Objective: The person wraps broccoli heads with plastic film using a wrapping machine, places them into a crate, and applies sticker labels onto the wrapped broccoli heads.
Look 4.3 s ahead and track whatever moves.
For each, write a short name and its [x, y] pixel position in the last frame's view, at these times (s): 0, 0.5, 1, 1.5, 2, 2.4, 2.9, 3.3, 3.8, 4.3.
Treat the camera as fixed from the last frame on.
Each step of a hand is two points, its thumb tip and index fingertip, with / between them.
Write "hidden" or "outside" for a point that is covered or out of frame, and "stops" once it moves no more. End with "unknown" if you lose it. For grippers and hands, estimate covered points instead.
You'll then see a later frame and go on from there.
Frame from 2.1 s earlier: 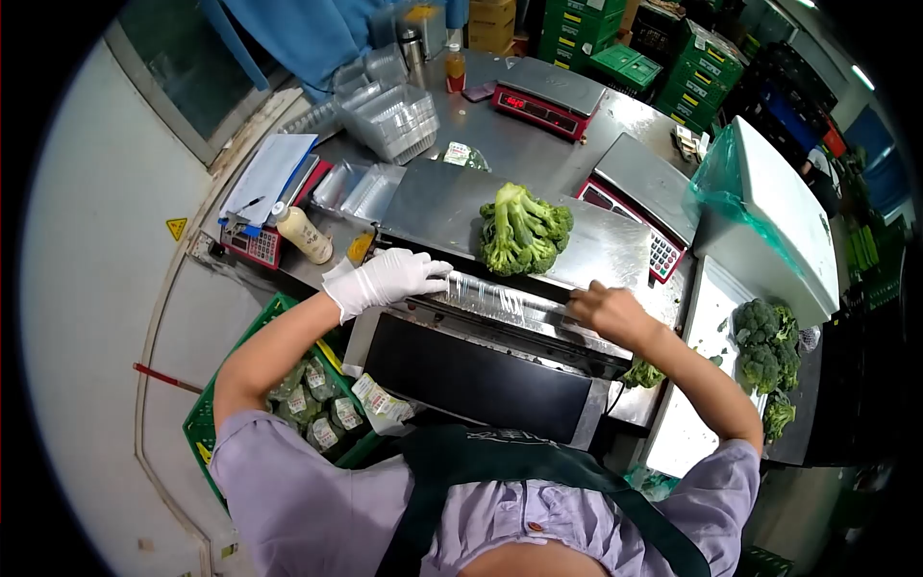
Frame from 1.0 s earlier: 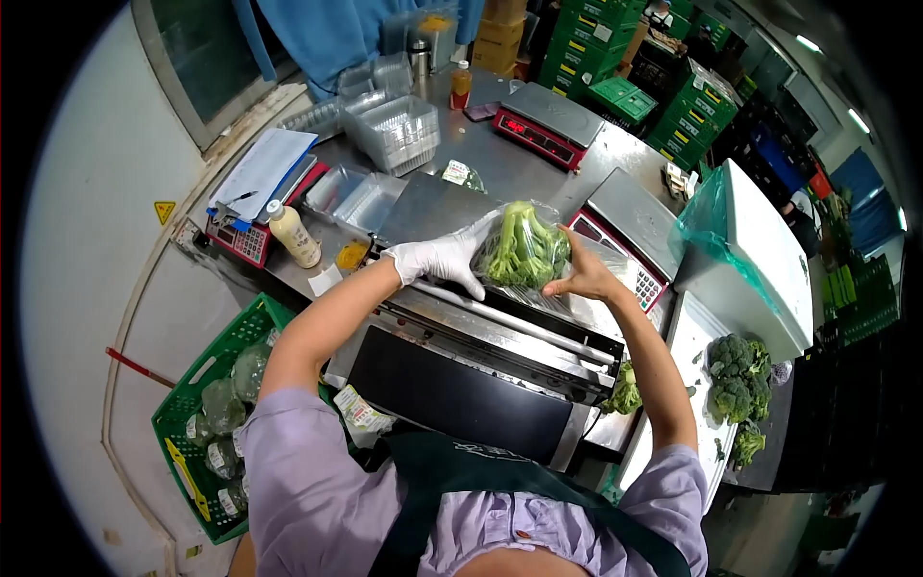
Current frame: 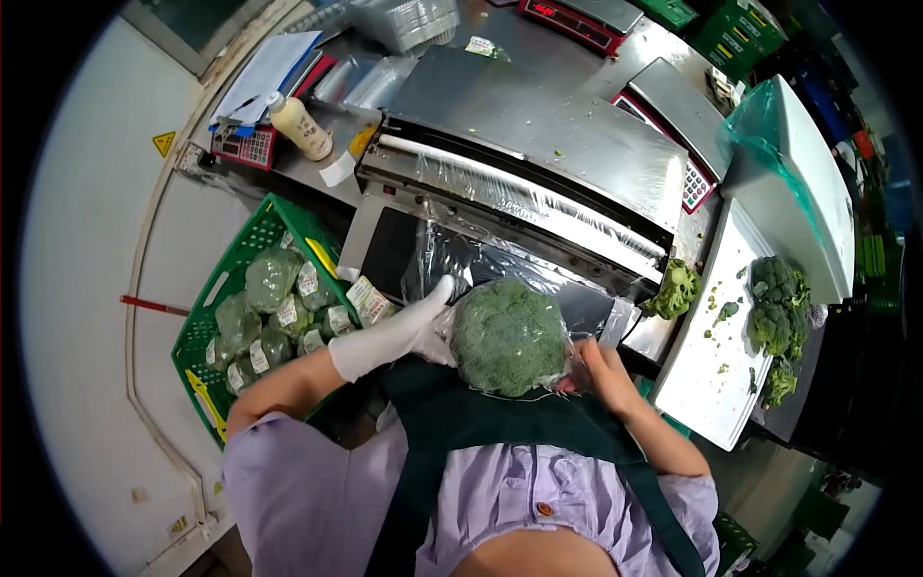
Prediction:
broccoli head: [508, 338] [514, 339] [527, 378] [536, 421] [556, 406] [522, 357] [220, 366] [208, 343] hidden hidden
clear plastic film sheet: [505, 303] [510, 313] [549, 363] [591, 384] [555, 407] [520, 358] [219, 367] [207, 343] hidden hidden
left hand: [447, 275]/[477, 330] [435, 286]/[428, 296] [539, 315]/[563, 317] [560, 370]/[564, 387] [528, 317]/[551, 320] [481, 380]/[496, 308] [199, 395]/[202, 377] [218, 339]/[195, 367] [209, 283]/[201, 286] [289, 193]/[288, 181]
right hand: [585, 336]/[561, 364] [598, 326]/[606, 345] [587, 332]/[600, 341] [639, 232]/[656, 236] [533, 343]/[495, 365] [586, 268]/[552, 314] [379, 293]/[377, 272] [459, 327]/[457, 321] [678, 333]/[678, 324] [760, 347]/[791, 328]

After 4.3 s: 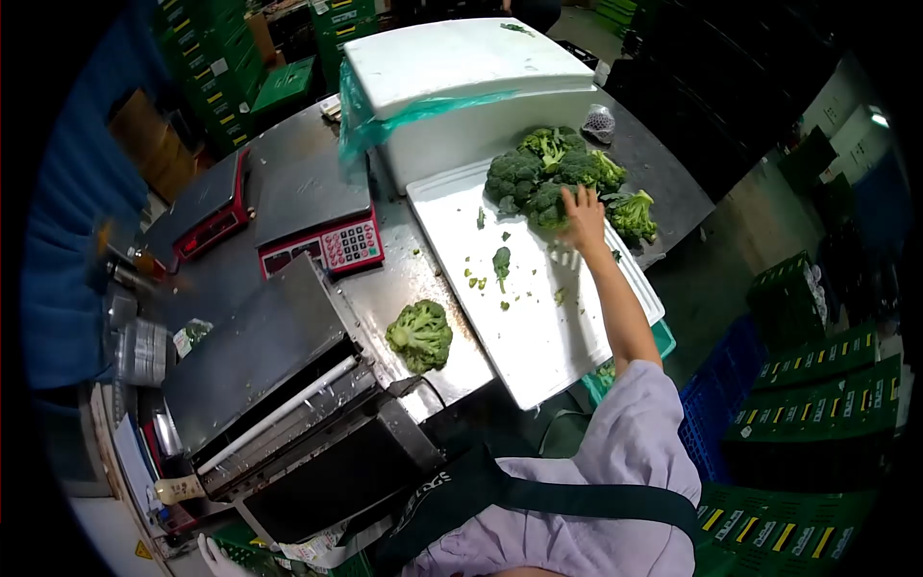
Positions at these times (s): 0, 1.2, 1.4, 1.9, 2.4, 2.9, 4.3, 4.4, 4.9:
large light green broccoli head: [552, 208] [544, 256] stops
broccoli head with thick stem: [580, 170] [580, 208] [576, 203] [580, 182] [353, 172] [309, 185] [400, 261] [435, 257] [514, 310]
left hand: [203, 540]/[198, 533] [210, 495]/[207, 488] [215, 490]/[210, 483] [210, 483]/[207, 473] [220, 475]/[217, 466] [229, 514]/[225, 506] [354, 285]/[348, 257] [390, 285]/[387, 261] [491, 331]/[465, 309]
right hand: [565, 236]/[565, 189] [580, 216]/[601, 188] [565, 219]/[587, 185] [604, 182]/[596, 183] [367, 176]/[381, 147] [316, 182]/[315, 141] [426, 329]/[416, 320] [458, 315]/[449, 298] [534, 172]/[547, 145]

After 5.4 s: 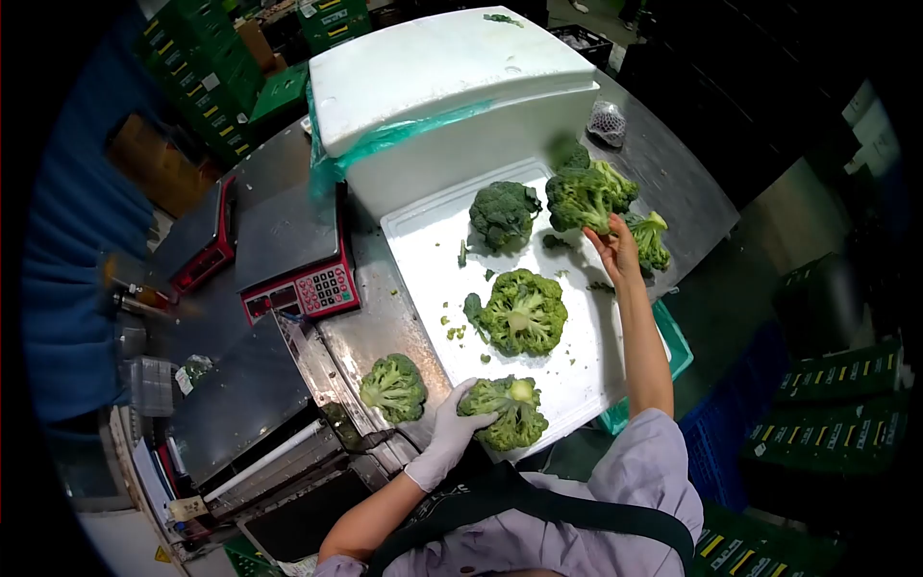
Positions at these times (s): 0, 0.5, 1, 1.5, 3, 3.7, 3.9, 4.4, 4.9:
large light green broccoli head: [522, 312] [522, 312] [522, 312] [522, 312] [448, 341] [455, 338] [461, 322] [284, 234] [271, 239]
dark green broccoli head: [581, 198] [617, 262] [601, 289] [600, 312] [585, 313] stops
left hand: [496, 417]/[479, 383] [502, 411]/[485, 377] [488, 413]/[466, 377] [491, 415]/[471, 380] [456, 380]/[428, 346] [463, 374]/[427, 339] [426, 385]/[415, 361] [369, 443]/[364, 422] [338, 450]/[336, 430]
right hand: [610, 220]/[606, 213] [656, 284]/[642, 270] [607, 289]/[623, 265] [587, 319]/[601, 300] [470, 379]/[490, 354] [490, 350]/[490, 334] [486, 327]/[495, 322] [295, 229]/[305, 215] [277, 224]/[291, 210]

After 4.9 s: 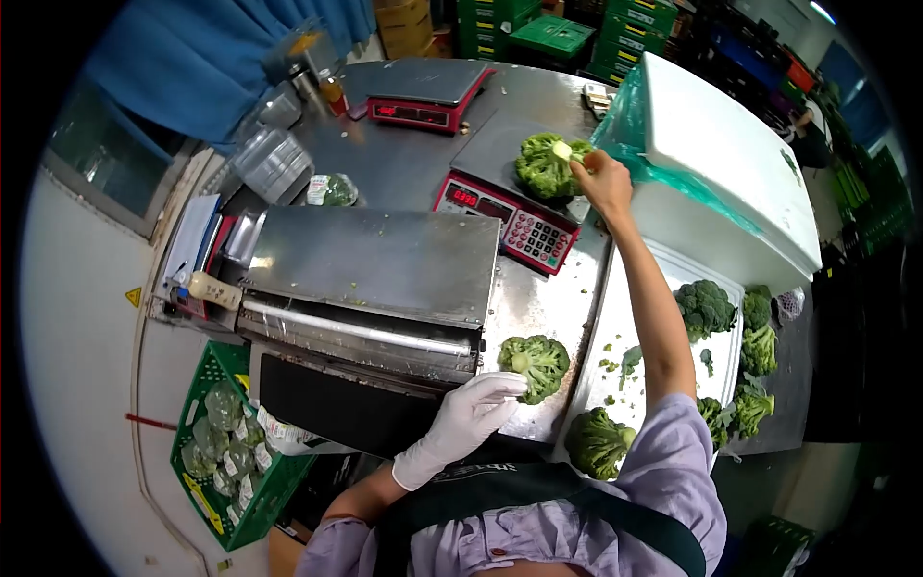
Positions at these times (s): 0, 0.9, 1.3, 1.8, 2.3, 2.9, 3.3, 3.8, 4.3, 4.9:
small broccoli head: [534, 366] [542, 356] [548, 353] [584, 364] [634, 390] [629, 392] [626, 390] [626, 390] [623, 389] [630, 394]
large light green broccoli head: [552, 167] [647, 298] [663, 342] [674, 344] stops
left hand: [509, 403]/[519, 385] [544, 383]/[545, 349] [552, 355]/[543, 312] [589, 358]/[580, 341] [616, 396]/[638, 377] [608, 395]/[638, 363] [579, 468]/[605, 430] [598, 437]/[604, 412] [615, 402]/[630, 369] [622, 403]/[631, 372]
right hand: [572, 163]/[587, 164] [665, 302]/[679, 291] [669, 366]/[683, 353] [649, 427]/[656, 416] [642, 433]/[654, 423] [600, 456]/[627, 442] [597, 458]/[620, 440] [648, 405]/[651, 390] [633, 393]/[638, 388] [629, 448]/[643, 454]

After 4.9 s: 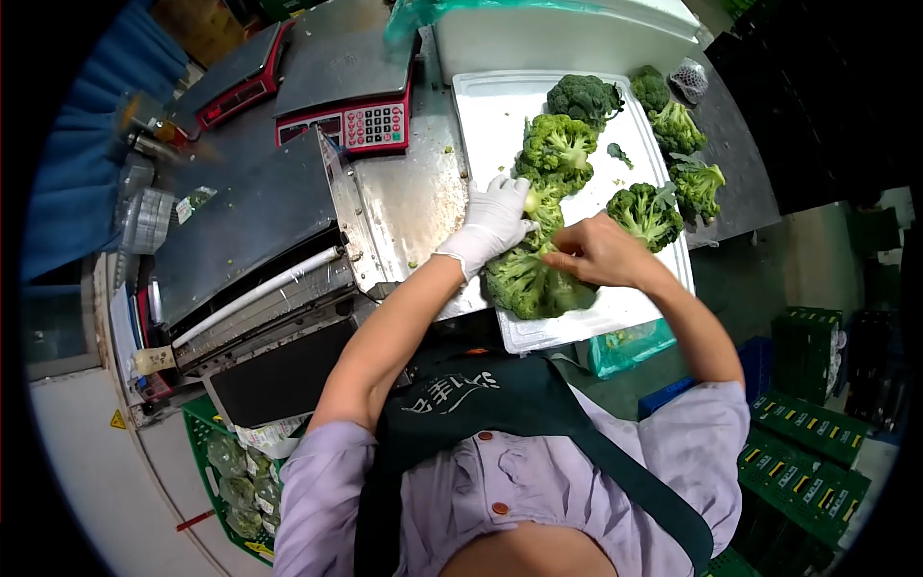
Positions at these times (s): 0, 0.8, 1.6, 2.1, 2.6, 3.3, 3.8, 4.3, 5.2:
small broccoli head: [538, 213] [511, 209] stops
broccoli head with thick stem: [537, 280] [531, 282] [351, 63] [352, 56] [358, 59] [354, 62] [354, 61] [211, 199] [193, 253]
left hand: [531, 226]/[521, 189] [522, 256]/[509, 246] [328, 62]/[331, 55] [333, 51]/[321, 42] [345, 60]/[325, 41] [341, 74]/[306, 44] [343, 66]/[318, 52] [186, 213]/[178, 196] [187, 302]/[159, 270]
right hand: [547, 260]/[572, 262] [549, 280]/[559, 280] [348, 64]/[379, 57] [350, 51]/[376, 42] [356, 53]/[380, 47] [364, 62]/[385, 43] [353, 65]/[373, 56] [198, 219]/[222, 185] [207, 267]/[208, 225]

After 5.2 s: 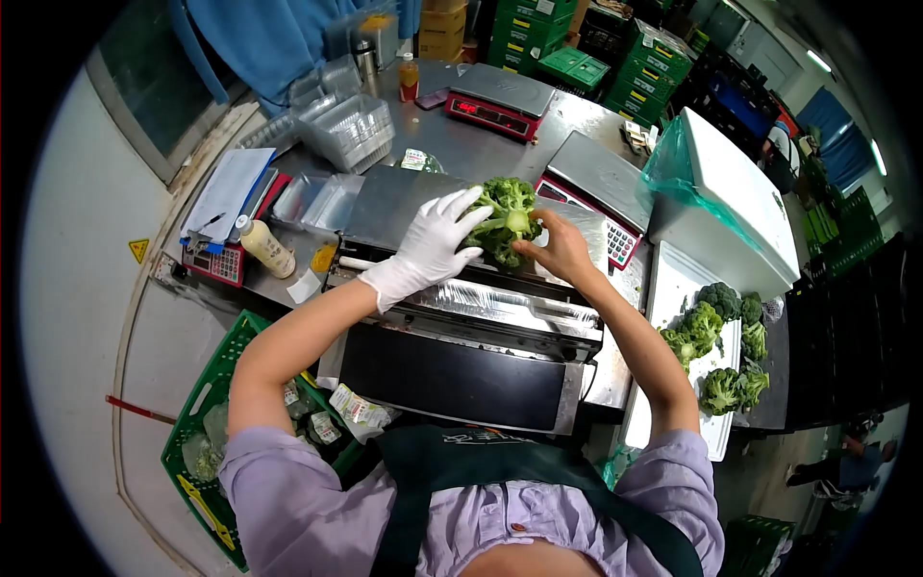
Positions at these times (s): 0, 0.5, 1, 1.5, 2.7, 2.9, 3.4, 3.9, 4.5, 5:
broccoli head with thick stem: [503, 221] [500, 205] [502, 210] [509, 213] [484, 404] [471, 418] [466, 412] [478, 412] [481, 413] [434, 487]
clear plastic film sheet: [483, 301] [483, 301] [494, 296] [516, 180] [487, 355] [453, 385] [461, 382] [470, 389] [475, 412] [442, 441]
left hand: [476, 253]/[489, 205] [499, 201]/[498, 174] [501, 210]/[501, 180] [499, 219]/[505, 187] [455, 378]/[464, 386] [436, 416]/[450, 426] [401, 407]/[410, 446] [385, 398]/[384, 409] [463, 383]/[465, 377] [458, 434]/[454, 453]
right hand: [514, 245]/[534, 217] [542, 250]/[541, 227] [543, 320]/[538, 313] [581, 111]/[567, 107] [508, 391]/[500, 412] [500, 419]/[498, 445] [523, 429]/[543, 443] [569, 382]/[564, 405] [500, 382]/[506, 377] [516, 350]/[536, 362]

